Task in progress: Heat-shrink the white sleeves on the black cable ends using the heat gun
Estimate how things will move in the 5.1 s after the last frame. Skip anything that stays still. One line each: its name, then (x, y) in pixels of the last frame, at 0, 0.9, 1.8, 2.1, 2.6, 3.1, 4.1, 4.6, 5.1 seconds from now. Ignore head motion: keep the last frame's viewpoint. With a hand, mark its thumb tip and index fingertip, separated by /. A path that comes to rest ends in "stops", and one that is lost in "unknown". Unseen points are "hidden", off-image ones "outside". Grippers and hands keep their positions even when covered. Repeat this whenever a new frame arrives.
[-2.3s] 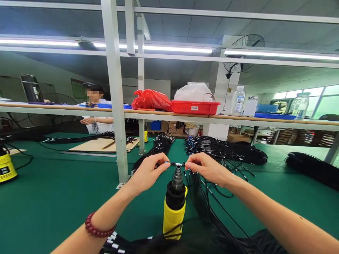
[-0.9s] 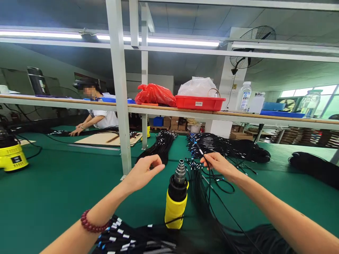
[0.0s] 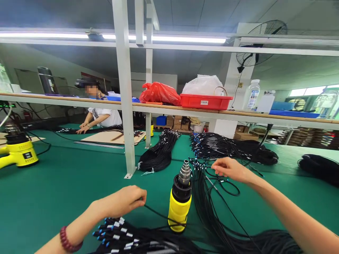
black cable with white sleeve: (148, 207) (190, 164) (188, 159) stops
left hand: (144, 202)/(142, 209) (182, 163)/(173, 173) (181, 155)/(173, 163) (181, 156)/(174, 163) (180, 152)/(173, 168) (181, 156)/(176, 161) stops
right hand: (211, 167)/(213, 172) (195, 161)/(206, 168) (192, 158)/(201, 162) (191, 159)/(200, 163) (194, 159)/(197, 165) (194, 160)/(194, 164) stops

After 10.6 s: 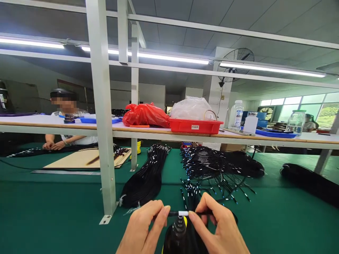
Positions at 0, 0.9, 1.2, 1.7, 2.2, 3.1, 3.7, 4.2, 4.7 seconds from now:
right hand: (191, 210)/(200, 222) (189, 210)/(195, 219) (193, 207)/(191, 220) (193, 210)/(191, 219) (193, 208)/(190, 221) (193, 209)/(191, 222) (192, 208)/(190, 220) (189, 207)/(190, 221) (191, 209)/(192, 222)

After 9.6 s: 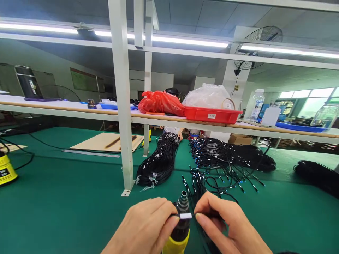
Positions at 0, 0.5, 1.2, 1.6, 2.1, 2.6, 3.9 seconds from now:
black cable with white sleeve: (185, 216) (186, 195) (186, 190) stops
left hand: (177, 216)/(180, 225) (174, 190)/(165, 208) (177, 184)/(173, 199) (176, 187)/(174, 197) (176, 185)/(171, 201) (175, 184)/(169, 204) (174, 185)/(171, 197)
right hand: (195, 214)/(198, 226) (193, 192)/(197, 204) (192, 189)/(196, 199) (193, 189)/(192, 198) (196, 190)/(194, 198) (197, 190)/(195, 200) (194, 190)/(197, 202)

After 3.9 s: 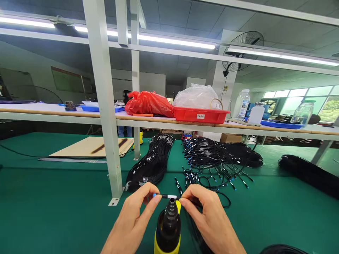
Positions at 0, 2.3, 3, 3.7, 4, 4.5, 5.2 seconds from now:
black cable with white sleeve: (172, 197) (162, 191) stops
black cable with white sleeve: hidden (178, 243) (173, 201) stops
left hand: (160, 194)/(157, 207) (167, 243)/outside (159, 198)/(153, 216) (161, 195)/(157, 211) (161, 196)/(159, 208) (161, 194)/(153, 212) (161, 194)/(154, 214)

